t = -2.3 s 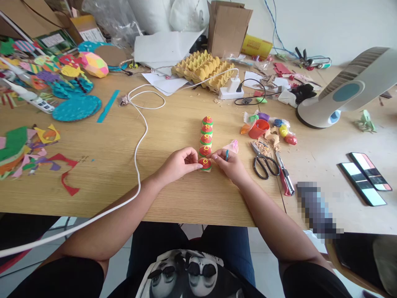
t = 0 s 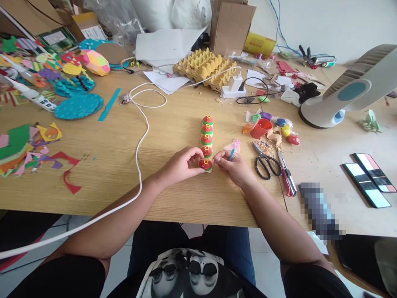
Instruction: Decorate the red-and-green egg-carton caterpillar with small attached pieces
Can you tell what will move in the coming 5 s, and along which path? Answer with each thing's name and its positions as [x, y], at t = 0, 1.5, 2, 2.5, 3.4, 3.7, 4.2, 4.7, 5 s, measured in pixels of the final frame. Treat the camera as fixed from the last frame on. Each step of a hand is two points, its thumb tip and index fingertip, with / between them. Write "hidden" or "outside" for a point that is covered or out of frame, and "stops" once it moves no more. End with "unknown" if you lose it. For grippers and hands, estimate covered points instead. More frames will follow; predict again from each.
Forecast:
left hand: [206, 170]/[202, 160] [203, 167]/[203, 156] [202, 165]/[204, 151] stops
right hand: [214, 156]/[217, 160] [219, 152]/[218, 159] [218, 155]/[219, 153] [214, 155]/[216, 160] [216, 153]/[218, 160] [212, 156]/[214, 157] [213, 156]/[215, 157] [207, 159]/[211, 160] [206, 160]/[212, 159]

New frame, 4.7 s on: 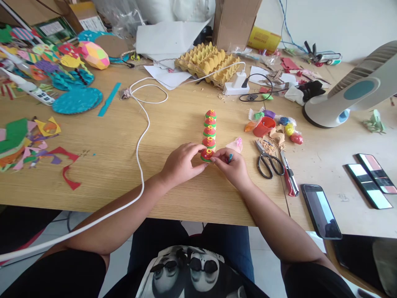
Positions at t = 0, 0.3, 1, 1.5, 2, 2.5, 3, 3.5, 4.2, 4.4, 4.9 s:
thin blue sculpting tool: [230, 158] [229, 158] [230, 154] [229, 154] [229, 153] [229, 154] [229, 154] [230, 153] [230, 154] [234, 150] [233, 157]
right hand: [209, 157]/[213, 158] [208, 158]/[214, 157] [211, 157]/[214, 151] [211, 157]/[214, 152] [212, 156]/[215, 152] [212, 156]/[215, 153] [211, 156]/[215, 154] [212, 154]/[215, 152] [212, 155]/[216, 153] [219, 150]/[221, 150] [229, 148]/[226, 142]

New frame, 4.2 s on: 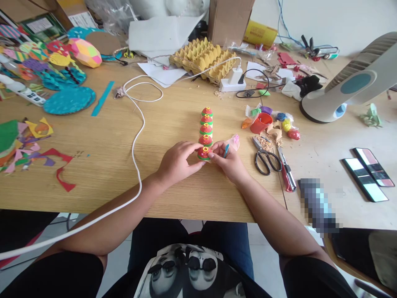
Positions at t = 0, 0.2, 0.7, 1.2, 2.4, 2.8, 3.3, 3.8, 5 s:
thin blue sculpting tool: [226, 151] [230, 147] [229, 154] [222, 161] [228, 160] [227, 161] [235, 152] [228, 158] [230, 155]
left hand: [203, 160]/[204, 148] [202, 161]/[203, 149] [197, 157]/[200, 149] [209, 167]/[211, 165] [205, 168]/[207, 169] [204, 167]/[207, 166] [200, 156]/[205, 155] [206, 162]/[206, 161] [200, 158]/[206, 158]
right hand: [208, 153]/[212, 150] [215, 147]/[217, 147] [225, 145]/[222, 139] [218, 152]/[208, 147] [206, 170]/[209, 169] [205, 167]/[209, 166] [216, 150]/[215, 154] [206, 162]/[206, 165] [215, 153]/[208, 159]

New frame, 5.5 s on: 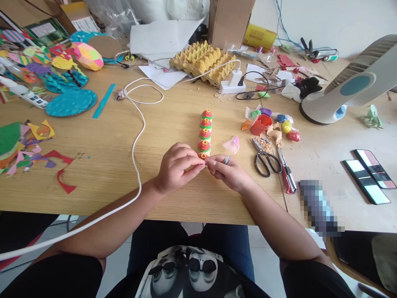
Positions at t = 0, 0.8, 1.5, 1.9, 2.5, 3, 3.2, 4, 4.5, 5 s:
thin blue sculpting tool: [226, 161] [229, 162] [231, 159] [231, 158] [238, 153] [238, 153] [238, 153] [237, 150] [235, 152] [234, 153]
left hand: [203, 165]/[204, 165] [204, 167]/[206, 166] [201, 162]/[203, 162] [200, 159]/[205, 158] [196, 151]/[195, 153] [192, 146]/[193, 150] [193, 146]/[194, 148] [195, 147]/[196, 148] [196, 146]/[195, 148] [194, 143]/[196, 146]
right hand: [209, 161]/[206, 166] [205, 166]/[207, 168] [216, 152]/[219, 163] [215, 156]/[214, 161] [225, 143]/[227, 159] [223, 144]/[223, 155] [223, 144]/[224, 155] [224, 143]/[226, 156] [217, 148]/[218, 152] [218, 147]/[220, 153]

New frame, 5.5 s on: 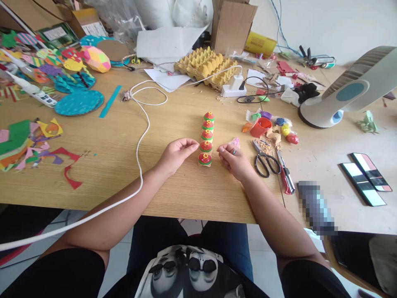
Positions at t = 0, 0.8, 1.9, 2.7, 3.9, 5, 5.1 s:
thin blue sculpting tool: [234, 151] [228, 151] [225, 152] stops
left hand: [199, 146]/[197, 145] [202, 149]/[199, 148] [206, 156]/[202, 155] [206, 159]/[200, 155] [204, 154]/[200, 151] [206, 156]/[200, 156] [206, 156]/[199, 156]

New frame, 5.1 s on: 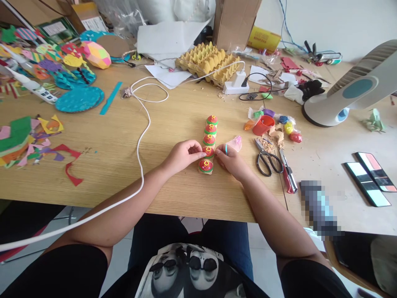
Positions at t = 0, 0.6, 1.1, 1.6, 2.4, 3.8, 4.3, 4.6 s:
thin blue sculpting tool: [226, 149] [232, 152] [229, 158] [233, 155] [240, 148] stops
left hand: [208, 154]/[200, 154] [206, 151]/[205, 150] [212, 159]/[211, 157] [208, 159]/[210, 158] [205, 153]/[207, 153] [204, 149]/[201, 152] [202, 148]/[201, 152] [203, 149]/[204, 150]
right hand: [214, 148]/[216, 154] [216, 149]/[218, 156] [210, 154]/[213, 162] [210, 156]/[212, 159] [226, 140]/[230, 156] [220, 145]/[222, 155] [219, 150]/[217, 149] [217, 152]/[218, 154]

